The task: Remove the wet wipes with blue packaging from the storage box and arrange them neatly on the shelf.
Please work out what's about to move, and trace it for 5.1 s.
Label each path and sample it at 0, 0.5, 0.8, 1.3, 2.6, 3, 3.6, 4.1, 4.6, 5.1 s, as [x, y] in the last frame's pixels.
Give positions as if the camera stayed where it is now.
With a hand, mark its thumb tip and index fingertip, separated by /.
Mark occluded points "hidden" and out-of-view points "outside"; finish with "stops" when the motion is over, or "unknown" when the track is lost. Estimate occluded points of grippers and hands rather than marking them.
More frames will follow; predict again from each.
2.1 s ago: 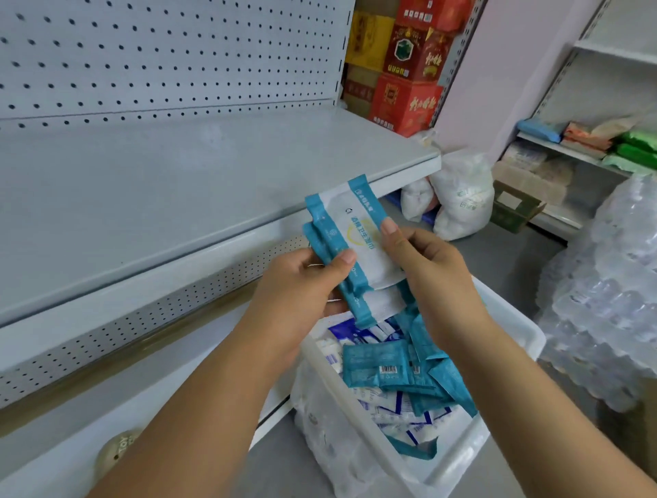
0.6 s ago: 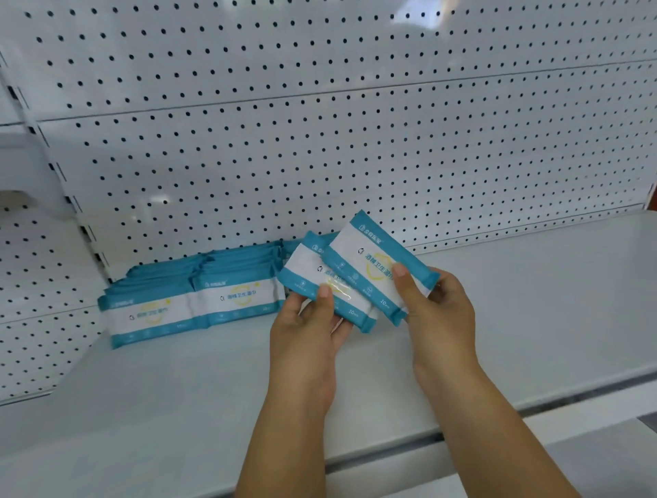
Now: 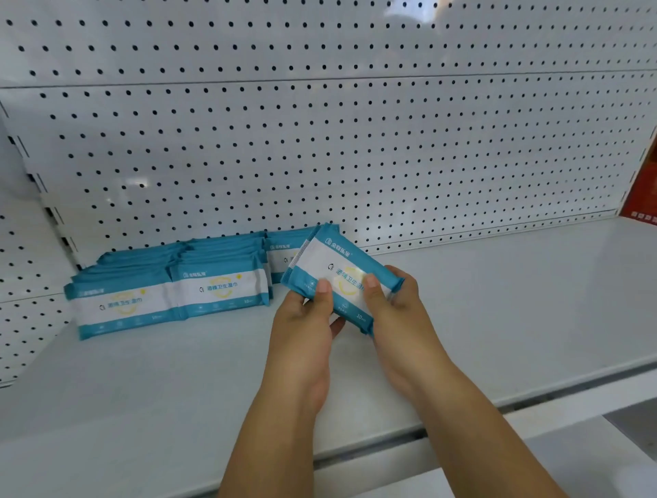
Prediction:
pair of teal and white wet wipe packs: [340, 279] [332, 270] [308, 265] [307, 263] [292, 262] stops
left hand: [325, 280]/[329, 265] [278, 305]/[258, 297] [282, 318]/[256, 305] [280, 316]/[259, 307] [647, 409]/[594, 356] outside outside/[650, 459] outside outside outside
right hand: [369, 273]/[376, 264] [346, 265]/[360, 250] [319, 261]/[333, 242] [332, 268]/[343, 255] outside outside outside outside outside outside

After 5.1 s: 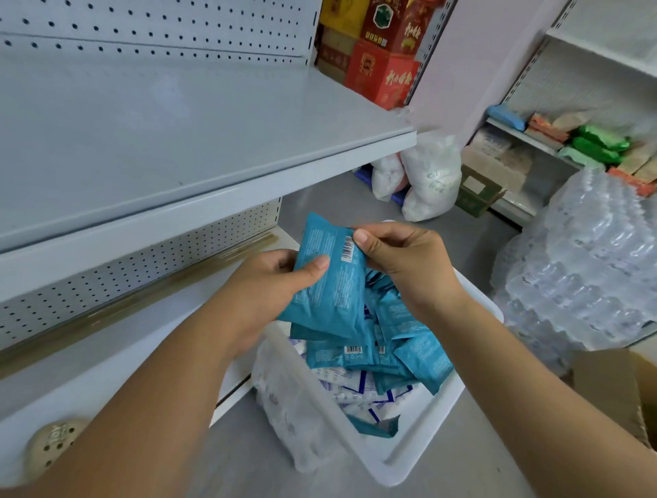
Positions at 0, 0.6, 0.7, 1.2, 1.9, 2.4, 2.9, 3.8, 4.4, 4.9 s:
pair of teal and white wet wipe packs: [328, 279] outside hidden hidden outside outside outside outside outside outside
left hand: [331, 261]/[328, 263] outside outside unknown
right hand: [358, 238]/[352, 232] outside outside unknown

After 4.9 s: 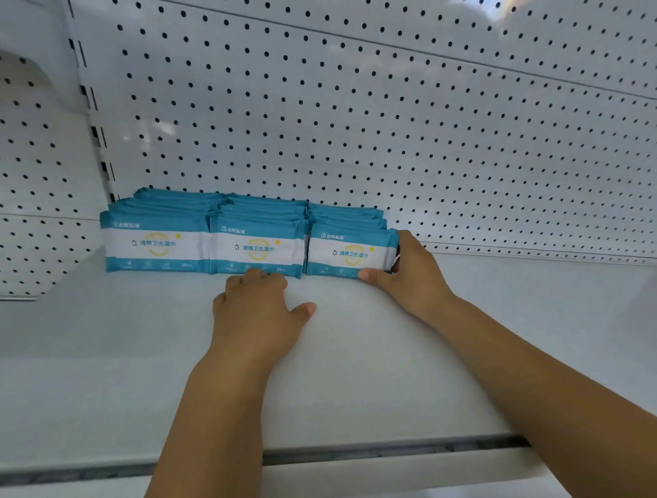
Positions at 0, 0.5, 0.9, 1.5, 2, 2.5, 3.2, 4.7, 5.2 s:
pair of teal and white wet wipe packs: hidden hidden hidden outside outside outside outside [414, 264] [386, 273]
left hand: [313, 294]/[285, 276] [320, 289]/[308, 265] [487, 324]/[460, 284] outside outside outside outside [341, 248]/[357, 245] [366, 260]/[362, 255]
right hand: [359, 274]/[379, 244] [385, 275]/[408, 232] [546, 343]/[542, 286] outside outside outside outside [450, 245]/[449, 250] [419, 261]/[405, 261]

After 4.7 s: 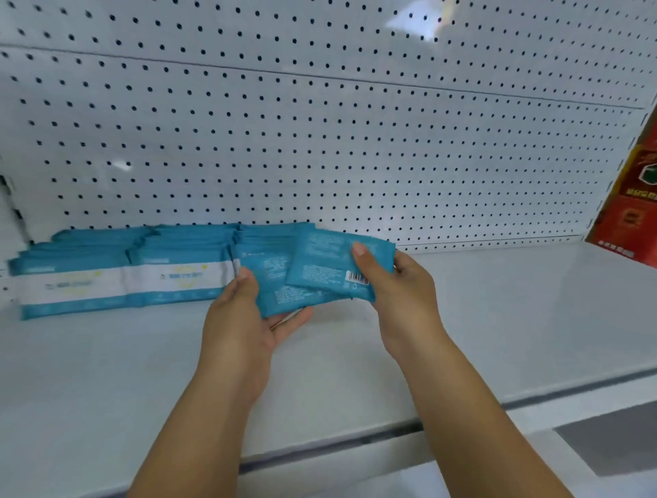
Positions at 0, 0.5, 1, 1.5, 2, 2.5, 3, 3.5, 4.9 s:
pair of teal and white wet wipe packs: [313, 270] [281, 282] [331, 283] [313, 287] [311, 298] [315, 291] [309, 305] [202, 284] [80, 295]
left hand: [251, 264]/[268, 259] [273, 272]/[275, 268] [297, 272]/[302, 272] [294, 288]/[279, 271] [288, 283]/[285, 279] [272, 291]/[271, 289] [296, 298]/[305, 289] [181, 304]/[183, 273] [34, 334]/[14, 325]
right hand: [355, 248]/[359, 252] [322, 267]/[313, 269] [352, 274]/[335, 274] [343, 275]/[338, 272] [333, 291]/[322, 274] [360, 278]/[360, 277] [323, 274]/[329, 261] [220, 302]/[222, 278] [155, 297]/[149, 257]

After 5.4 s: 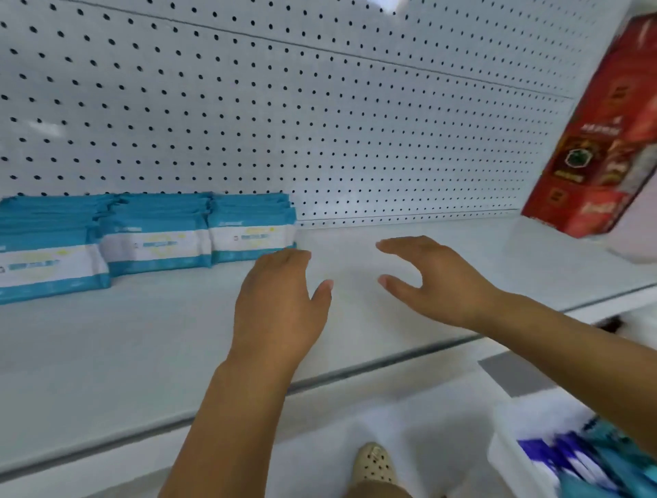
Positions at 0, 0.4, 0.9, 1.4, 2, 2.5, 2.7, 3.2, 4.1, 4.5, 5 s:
small stack of teal and white wet wipe packs: hidden hidden outside [624, 426] [623, 423] outside outside [636, 352] [601, 311] [456, 247] [262, 244]
left hand: [328, 273]/[305, 244] [557, 357]/[535, 311] [624, 433]/[597, 405] [567, 418]/[536, 383] [572, 412]/[539, 383] [645, 418]/[617, 394] [636, 401]/[633, 393] [616, 364]/[600, 351] [572, 307]/[564, 300] [441, 247]/[434, 237] [233, 243]/[212, 249]
right hand: [381, 277]/[377, 242] [569, 338]/[564, 309] outside [613, 445]/[602, 424] [607, 411]/[615, 418] outside/[652, 373] outside/[647, 350] [647, 363]/[626, 354] [609, 309]/[593, 302] [467, 256]/[461, 246] [279, 258]/[286, 236]

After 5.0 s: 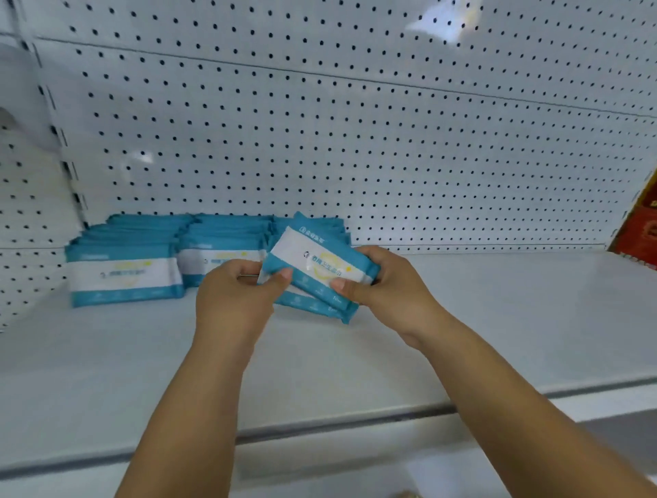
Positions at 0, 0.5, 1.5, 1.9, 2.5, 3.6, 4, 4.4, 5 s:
small stack of teal and white wet wipe packs: [318, 268] [224, 267] [218, 267] [221, 268] hidden hidden hidden hidden hidden
left hand: [291, 265]/[272, 269] [187, 312]/[149, 301] [187, 306]/[151, 281] [225, 298]/[195, 264] [475, 337]/[453, 293] outside/[626, 446] outside/[607, 463] outside/[610, 462] outside/[649, 465]
right hand: [333, 283]/[341, 261] [248, 278]/[249, 242] [250, 281]/[248, 234] [285, 283]/[284, 244] [529, 325]/[523, 284] outside outside outside outside

